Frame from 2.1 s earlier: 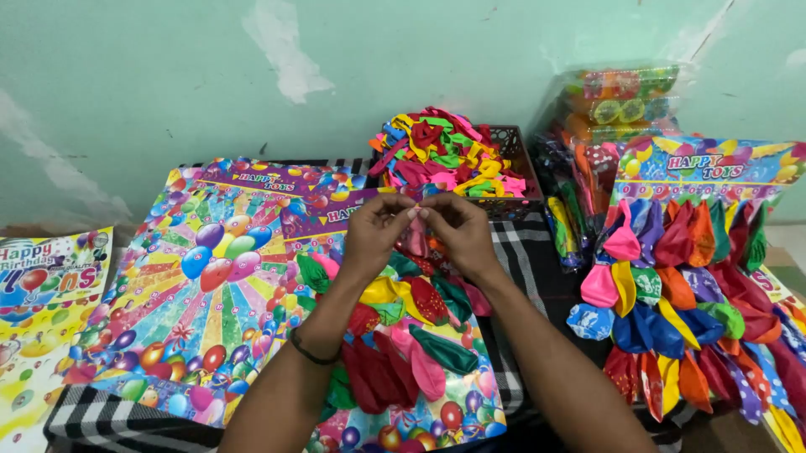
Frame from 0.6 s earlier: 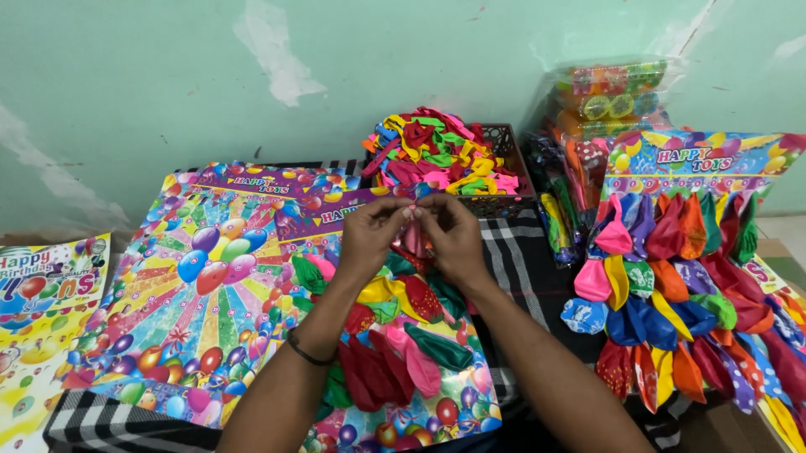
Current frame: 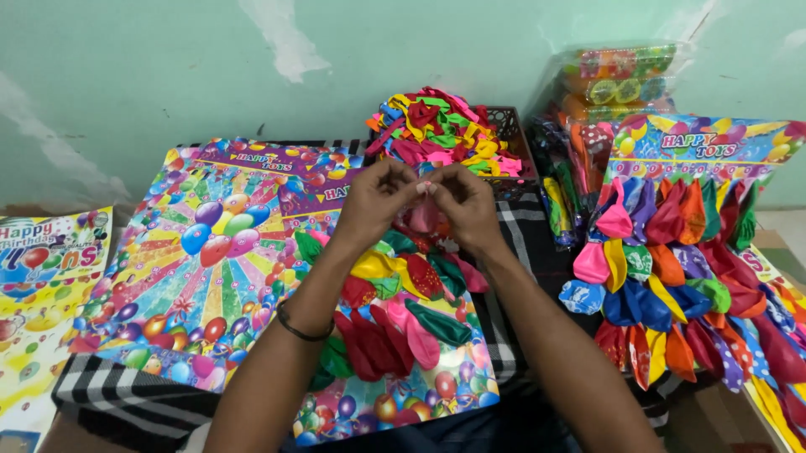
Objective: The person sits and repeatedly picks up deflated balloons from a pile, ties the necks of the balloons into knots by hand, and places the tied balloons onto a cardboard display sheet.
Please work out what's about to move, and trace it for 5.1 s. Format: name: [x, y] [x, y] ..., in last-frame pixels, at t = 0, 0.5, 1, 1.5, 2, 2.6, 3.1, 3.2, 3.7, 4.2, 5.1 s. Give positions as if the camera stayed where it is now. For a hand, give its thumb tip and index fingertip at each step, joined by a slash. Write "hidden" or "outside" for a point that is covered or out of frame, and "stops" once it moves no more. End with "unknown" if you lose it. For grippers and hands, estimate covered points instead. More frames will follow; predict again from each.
purple-topped balloon display card: [383, 302] [382, 298] [381, 290] [383, 285] [383, 283] [384, 279] [384, 279] [385, 280] [379, 282] [379, 280] [376, 298]
pale pink balloon: [424, 211] hidden hidden hidden hidden hidden hidden hidden hidden hidden [438, 308]
left hand: [425, 187]/[418, 177] [317, 293]/[292, 283] [288, 293]/[278, 276] [287, 285]/[268, 269] [288, 282]/[267, 272] [290, 280]/[266, 276] [289, 282]/[266, 282] [289, 281]/[265, 280] [285, 287]/[264, 289] [282, 293]/[256, 301] [307, 297]/[307, 276]
right hand: [429, 183]/[426, 181] [429, 321]/[427, 311] [428, 309]/[428, 296] [426, 307]/[435, 301] [428, 309]/[427, 301] [429, 303]/[434, 294] [426, 304]/[430, 293] [426, 303]/[428, 294] [421, 306]/[420, 304] [422, 312]/[418, 295] [454, 328]/[450, 302]

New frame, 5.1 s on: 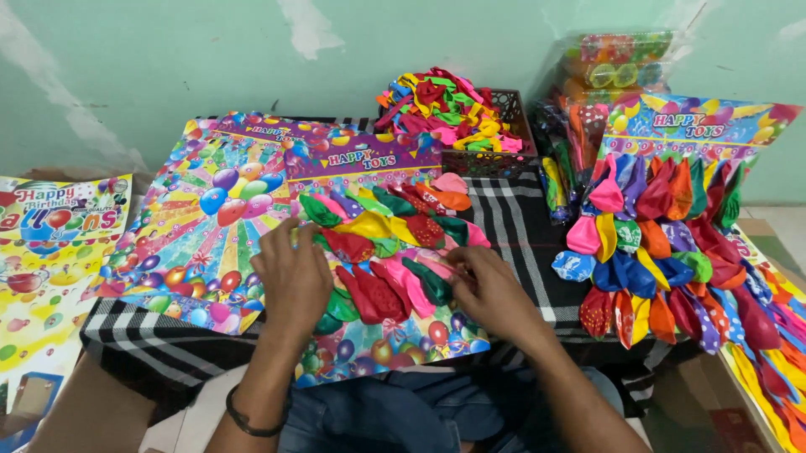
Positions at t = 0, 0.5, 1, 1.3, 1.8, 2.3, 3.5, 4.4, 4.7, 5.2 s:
pale pink balloon: [436, 266] [435, 282] [438, 290] [447, 278] stops
dark green balloon: hidden hidden hidden hidden hidden hidden [482, 93] [480, 119] [475, 112] hidden
left hand: [314, 249]/[315, 230] [415, 288]/[425, 271] [429, 293]/[426, 271] [497, 144]/[500, 146] [487, 144]/[486, 144] [479, 142]/[474, 148] [479, 89]/[482, 83] [464, 119]/[467, 117] [463, 113]/[466, 114] [484, 134]/[481, 127]
right hand: [450, 281]/[447, 258] [439, 302]/[432, 293] [476, 332]/[445, 302] [528, 130]/[519, 128] [494, 146]/[498, 149] [501, 150]/[494, 149] [488, 128]/[487, 109] [490, 120]/[488, 110] [485, 110]/[483, 111] [494, 117]/[498, 116]

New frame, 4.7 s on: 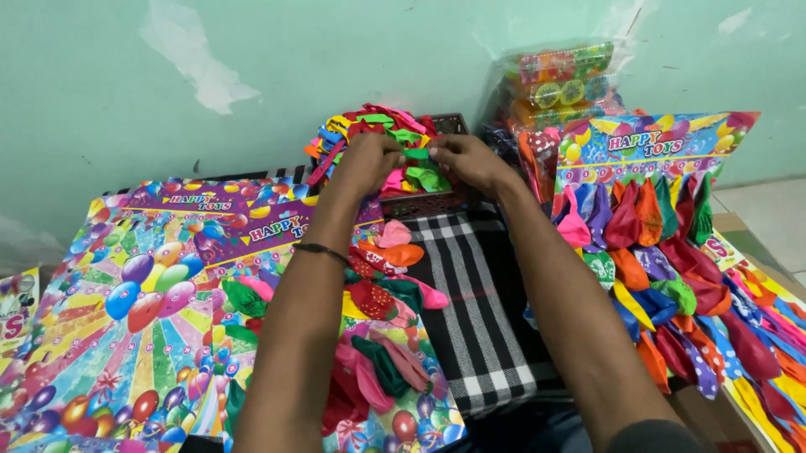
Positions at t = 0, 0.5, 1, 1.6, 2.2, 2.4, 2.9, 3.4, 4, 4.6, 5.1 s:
light green balloon: [424, 179] [434, 176] [456, 146] [456, 157] [354, 245] [323, 255] [312, 253] [314, 252] [313, 252] [312, 254] [310, 262]
left hand: [403, 159]/[407, 158] [431, 176]/[427, 167] [423, 171]/[421, 165] [443, 158]/[436, 170] [364, 230]/[371, 211] [343, 224]/[348, 215] [343, 220]/[343, 205] stops
right hand: [427, 151]/[427, 151] [440, 155]/[444, 152] [468, 130]/[470, 138] [458, 142]/[469, 146] [388, 203]/[387, 194] [354, 217]/[357, 202] [347, 220]/[348, 209] [348, 221]/[350, 208] [348, 217]/[351, 204] [349, 219]/[342, 211] [347, 217]/[340, 209]

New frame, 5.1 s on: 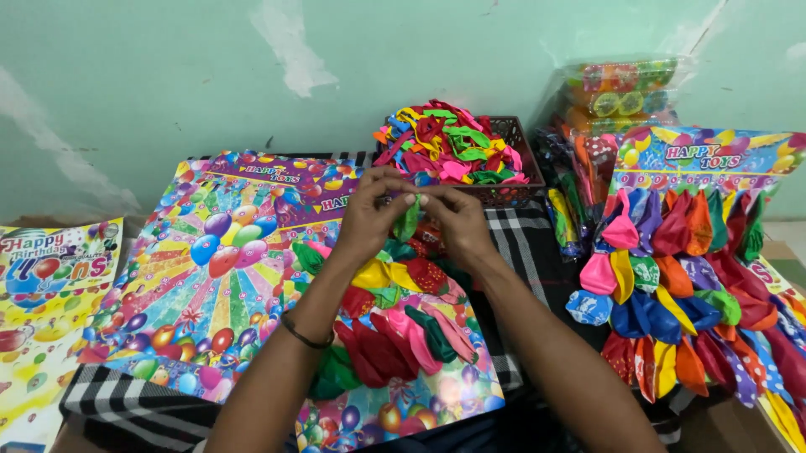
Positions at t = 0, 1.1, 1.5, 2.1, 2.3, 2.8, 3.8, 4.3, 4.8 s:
purple-topped balloon display card: [384, 312] [382, 305] [380, 299] [382, 287] stops
light green balloon: [407, 220] [448, 303] hidden hidden hidden hidden hidden hidden hidden
left hand: [413, 197]/[414, 188] [305, 310]/[287, 297] [288, 298]/[276, 288] [280, 298]/[263, 300] [281, 301]/[269, 310] [281, 299]/[266, 311] [279, 303]/[262, 318] [281, 304]/[259, 322] [274, 303]/[256, 317]
right hand: [417, 196]/[411, 188] [451, 300]/[445, 295] [442, 305]/[441, 298] [435, 310]/[437, 303] [437, 306]/[440, 301] [438, 306]/[440, 299] [434, 302]/[437, 294] [435, 300]/[435, 295] [442, 302]/[435, 290]

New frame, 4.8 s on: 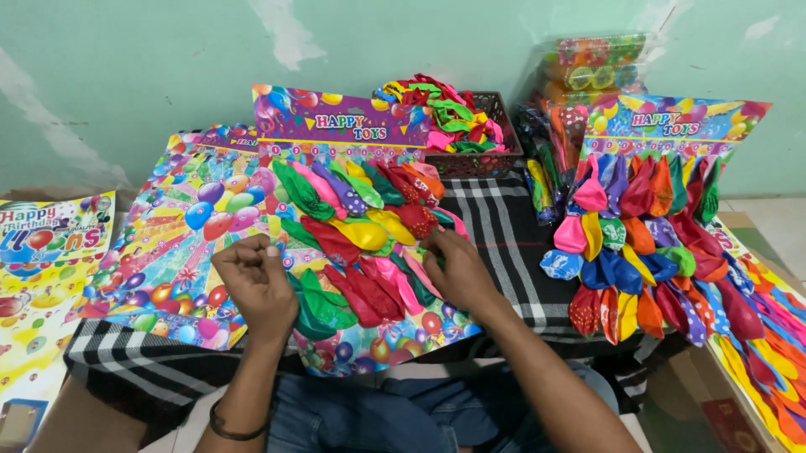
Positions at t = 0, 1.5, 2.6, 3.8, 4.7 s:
purple-topped balloon display card: [365, 242] [366, 259] stops
red balloon: hidden hidden [493, 146] [497, 125] [460, 204]
left hand: [268, 247]/[252, 258] [411, 279]/[426, 265] [478, 153]/[488, 144] [488, 138]/[489, 122] [437, 192]/[452, 174]
right hand: [425, 255]/[419, 245] [446, 284]/[439, 270] [502, 137]/[495, 133] [506, 105]/[506, 103] [484, 181]/[478, 191]

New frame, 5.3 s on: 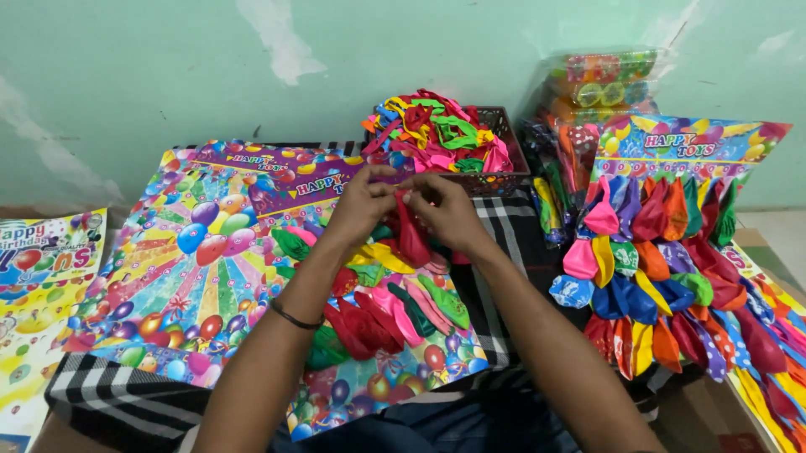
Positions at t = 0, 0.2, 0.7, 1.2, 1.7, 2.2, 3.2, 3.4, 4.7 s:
purple-topped balloon display card: [368, 299] [368, 299] [368, 299] [368, 299] [368, 299] [368, 299] [371, 287] [371, 284] [364, 270]
red balloon: [412, 234] [411, 229] [408, 233] [408, 232] [409, 233] [409, 232] [478, 324] [479, 325] hidden
left hand: [399, 205]/[400, 171] [395, 194]/[401, 181] [395, 195]/[398, 183] [396, 195]/[398, 181] [400, 196]/[397, 183] [401, 192]/[386, 181] [277, 273]/[266, 261] [265, 263]/[257, 250] [259, 253]/[235, 252]
right hand: [405, 195]/[402, 185] [408, 188]/[406, 182] [404, 195]/[403, 184] [408, 197]/[401, 191] [405, 194]/[402, 185] [405, 197]/[402, 187] [437, 274]/[433, 264] stops

